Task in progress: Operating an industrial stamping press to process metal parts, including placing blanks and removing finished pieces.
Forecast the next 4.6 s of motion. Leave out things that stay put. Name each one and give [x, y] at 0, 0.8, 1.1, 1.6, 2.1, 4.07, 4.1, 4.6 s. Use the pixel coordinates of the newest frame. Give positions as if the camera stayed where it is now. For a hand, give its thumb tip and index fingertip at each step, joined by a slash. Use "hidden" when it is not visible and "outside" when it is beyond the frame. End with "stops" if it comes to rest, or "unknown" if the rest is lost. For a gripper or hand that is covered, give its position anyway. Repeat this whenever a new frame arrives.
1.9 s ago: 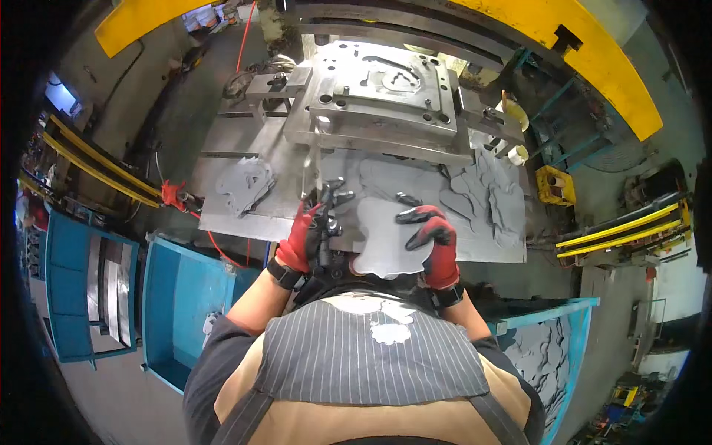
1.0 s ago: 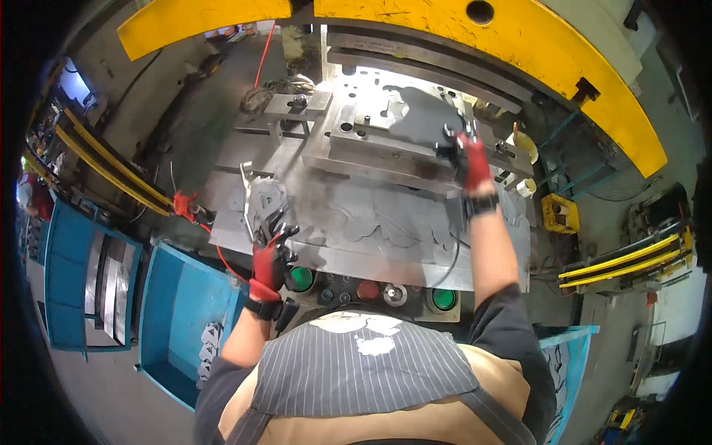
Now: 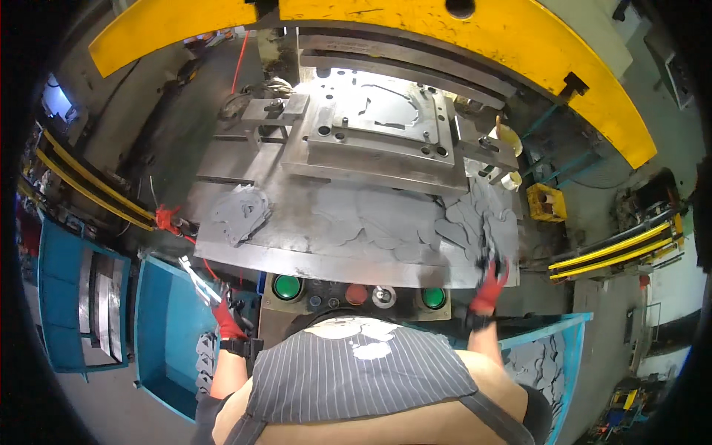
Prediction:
metal locking pliers: [201, 284] hidden hidden [226, 293] [199, 269] [381, 128] stops
flat gray metal blank: hidden hidden hidden [383, 220] [383, 218] [480, 264] stops
left hand: [225, 288]/[226, 285] [279, 284]/[272, 276] [277, 282]/[272, 274] [245, 297]/[249, 291] [222, 291]/[226, 287] [374, 151]/[368, 150] stops
right hand: [485, 261]/[491, 252] [436, 298]/[433, 292] [437, 298]/[435, 293] [446, 298]/[451, 291] [359, 234]/[372, 202] [499, 289]/[495, 291] stops

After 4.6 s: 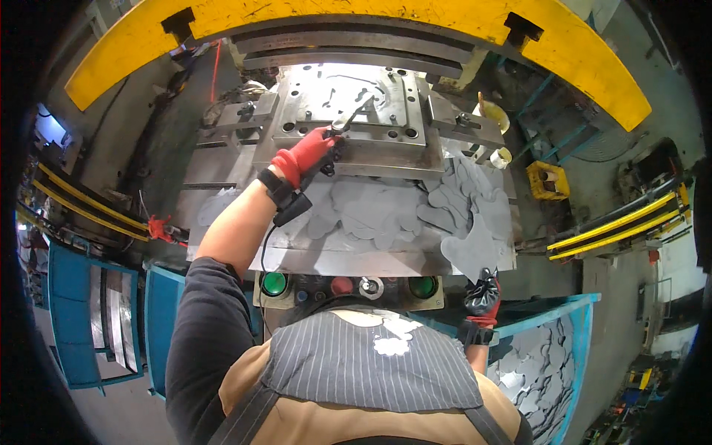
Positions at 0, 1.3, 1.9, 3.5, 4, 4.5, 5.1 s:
metal locking pliers: [352, 117] [340, 107] [331, 92] [287, 210] [326, 168] [365, 128] [376, 92]
flat gray metal blank: [474, 249] [475, 250] [450, 225] [428, 211] [418, 234] stops
left hand: [339, 140]/[342, 142] [335, 123]/[334, 127] [329, 109]/[331, 116] [286, 251]/[282, 229] [340, 219]/[341, 199] [329, 236]/[321, 208] [295, 244]/[294, 229]
right hand: [487, 274]/[486, 274] [486, 280]/[483, 278] [458, 253]/[458, 254] [433, 232]/[454, 225] [373, 250]/[378, 218] [376, 169]/[383, 145] [381, 115]/[376, 117]

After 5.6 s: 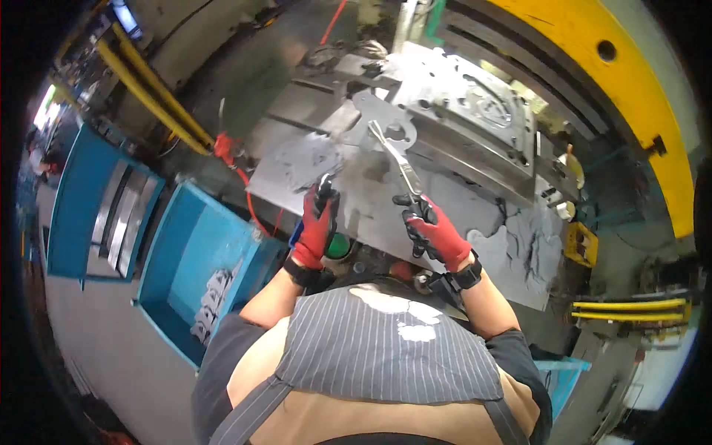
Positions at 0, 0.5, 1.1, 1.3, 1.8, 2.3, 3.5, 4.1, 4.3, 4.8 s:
metal locking pliers: [399, 164] [326, 186] [309, 166] [327, 180] [367, 173] [325, 151] [318, 169] [288, 176] [262, 196] [277, 175]
flat gray metal blank: [384, 119] [310, 156] stops
flat gray metal blank: [489, 247] [489, 247] [489, 247] [489, 247] [489, 247] [488, 246] [511, 244] [489, 102] [481, 101] [472, 97]
left hand: [333, 207]/[323, 188] [306, 195]/[294, 172] [305, 192]/[293, 173] [309, 198]/[297, 175] [375, 214]/[390, 206] [352, 215]/[350, 197] [344, 215]/[345, 198] [319, 233]/[316, 214] [289, 237]/[286, 226] [316, 226]/[313, 207]
right hand: [411, 219]/[405, 204] [349, 199]/[342, 201] [329, 188]/[319, 195] [338, 213]/[342, 193] [383, 241]/[395, 209] [472, 266]/[509, 246] [510, 261]/[513, 254] [515, 109]/[509, 106] [498, 103]/[506, 107] [464, 94]/[474, 81]

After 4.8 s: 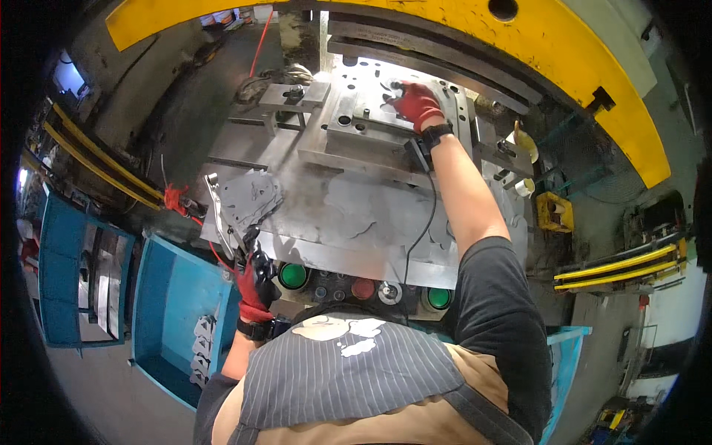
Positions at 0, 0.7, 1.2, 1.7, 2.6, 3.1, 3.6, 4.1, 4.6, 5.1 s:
metal locking pliers: [221, 218] [230, 219] [217, 238] [242, 214] [283, 189] [244, 214] [243, 214] [231, 210] hidden hidden
flat gray metal blank: [403, 100] [413, 99] [416, 96] [428, 107] [357, 213] [425, 101] [419, 100] [414, 104] stops
left hand: [267, 261]/[261, 243] [263, 258]/[261, 243] [249, 269]/[246, 256] [270, 253]/[271, 241] [321, 243]/[318, 221] [284, 251]/[281, 232] [279, 250]/[276, 235] [272, 256]/[274, 244] [265, 279]/[268, 273] [284, 274]/[282, 270]
right hand: [393, 99]/[402, 84] [421, 117]/[436, 83] [425, 106]/[427, 83] [452, 118]/[456, 102] [393, 241]/[388, 224] [452, 110]/[447, 115] [435, 112]/[443, 113] [436, 153]/[444, 139] [453, 306]/[455, 299] [443, 296]/[439, 292]

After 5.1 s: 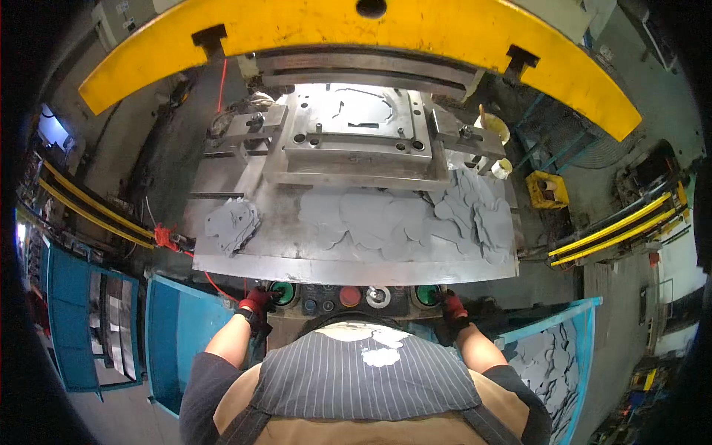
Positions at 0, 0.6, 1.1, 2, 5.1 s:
metal locking pliers: hidden hidden [191, 311] [338, 124] [285, 201]
flat gray metal blank: hidden hidden [372, 221] [372, 229] [343, 270]
left hand: [276, 295]/[274, 291] [277, 292]/[276, 290] [212, 310]/[213, 307] [333, 146]/[328, 137] [296, 244]/[307, 242]
right hand: [435, 291]/[432, 289] [436, 292]/[435, 289] [407, 244]/[416, 224] [376, 245]/[376, 220] [371, 266]/[370, 270]

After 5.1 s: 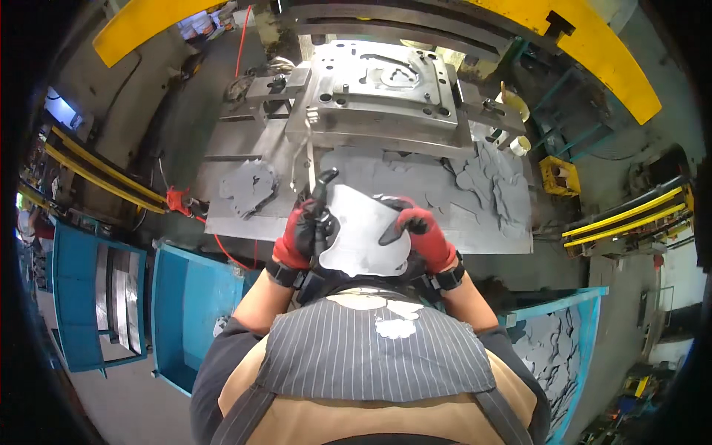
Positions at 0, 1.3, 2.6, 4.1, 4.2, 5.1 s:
metal locking pliers: [310, 158] [218, 202] hidden [235, 184] [287, 148] [368, 80]
flat gray metal blank: [364, 233] [381, 72] [401, 63] stops
left hand: [320, 201]/[331, 200] [259, 234]/[263, 227] [291, 256]/[290, 254] [250, 226]/[249, 217] [289, 185]/[292, 173] [350, 106]/[345, 106]
right hand: [396, 225]/[395, 229] [408, 76]/[415, 72] [449, 269]/[452, 259] [506, 208]/[529, 200] [508, 208]/[533, 199] [524, 195]/[532, 193]

